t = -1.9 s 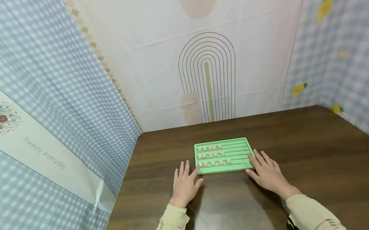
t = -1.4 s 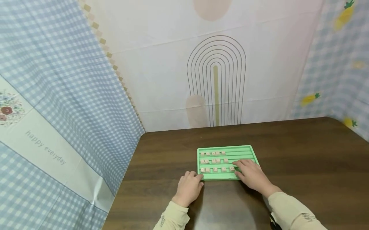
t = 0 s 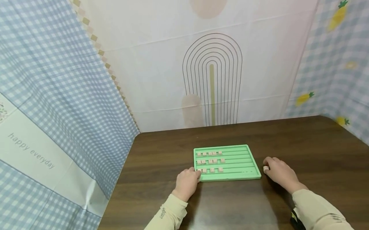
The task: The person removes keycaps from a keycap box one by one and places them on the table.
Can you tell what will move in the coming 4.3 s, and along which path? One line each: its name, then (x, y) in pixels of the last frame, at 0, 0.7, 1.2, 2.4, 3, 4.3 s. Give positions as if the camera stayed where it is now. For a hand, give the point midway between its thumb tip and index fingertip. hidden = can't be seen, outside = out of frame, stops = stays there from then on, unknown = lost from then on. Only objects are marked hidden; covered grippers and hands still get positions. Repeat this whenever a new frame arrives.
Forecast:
pale pink keycap: (221, 169) (220, 169) (220, 168) (272, 170) stops
pale pink keycap: (212, 170) (212, 170) (212, 170) (212, 170) (212, 170) (282, 166)
right hand: (264, 168) (221, 169) (221, 167) (267, 163) (214, 169) (280, 167)

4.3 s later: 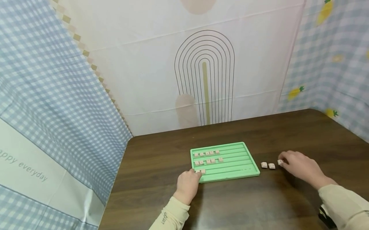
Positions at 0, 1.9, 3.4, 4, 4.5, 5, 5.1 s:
pale pink keycap: (203, 171) (208, 168) (289, 167) stops
pale pink keycap: (198, 171) (198, 171) (198, 171) (197, 171) (206, 164) (272, 154) (286, 157)
right hand: (278, 163) (210, 167) (237, 159) (199, 170) (207, 165) (269, 155) (282, 158)

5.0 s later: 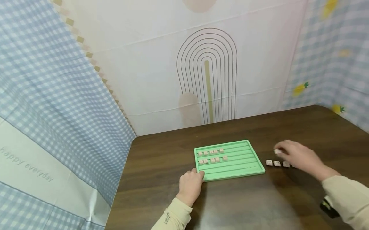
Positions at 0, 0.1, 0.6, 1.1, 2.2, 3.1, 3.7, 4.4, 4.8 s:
pale pink keycap: (277, 151) (292, 155) (303, 165) stops
pale pink keycap: (225, 158) (225, 158) (225, 158) (225, 158) (225, 158) (273, 173) stops
right hand: (274, 153) (289, 155) (301, 167) (276, 150) (225, 159) (273, 171) (256, 162) (218, 159) (218, 159)

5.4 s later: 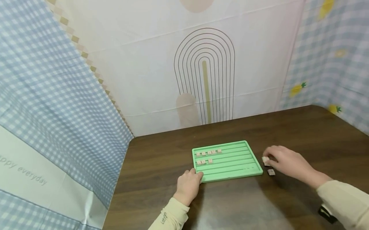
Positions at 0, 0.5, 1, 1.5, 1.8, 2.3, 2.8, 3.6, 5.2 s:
pale pink keycap: (266, 160) (280, 173) stops
pale pink keycap: (210, 161) (210, 161) (210, 161) (211, 161) (209, 161) (212, 159) (264, 156) (287, 173) (287, 173)
right hand: (262, 161) (279, 174) (262, 162) (212, 159) (209, 160) (212, 158) (262, 156) (285, 174) (206, 161)

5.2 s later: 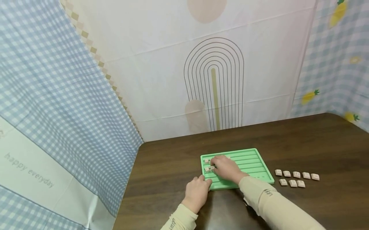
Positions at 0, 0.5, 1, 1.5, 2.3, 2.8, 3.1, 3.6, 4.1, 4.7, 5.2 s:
pale pink keycap: (212, 168) (268, 159) (307, 182) (308, 183) stops
pale pink keycap: (208, 169) (208, 169) (208, 169) (208, 169) (206, 169) (206, 169) (207, 167) (283, 163) (318, 184) stops
right hand: (214, 167) (266, 160) (305, 183) (301, 178) (207, 168) (206, 168) (208, 165) (280, 162) (318, 186) (286, 164) (229, 157)

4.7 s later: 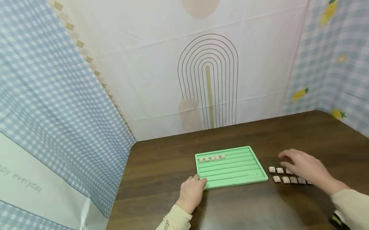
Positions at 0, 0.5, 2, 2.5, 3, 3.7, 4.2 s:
pale pink keycap: (223, 157) (223, 157) (279, 189) stops
pale pink keycap: (217, 158) (217, 158) (217, 158) (217, 158) (217, 158) (216, 158) (233, 153)
right hand: (279, 161) (224, 155) (277, 188) (265, 177) (221, 157) (218, 158) (232, 154)

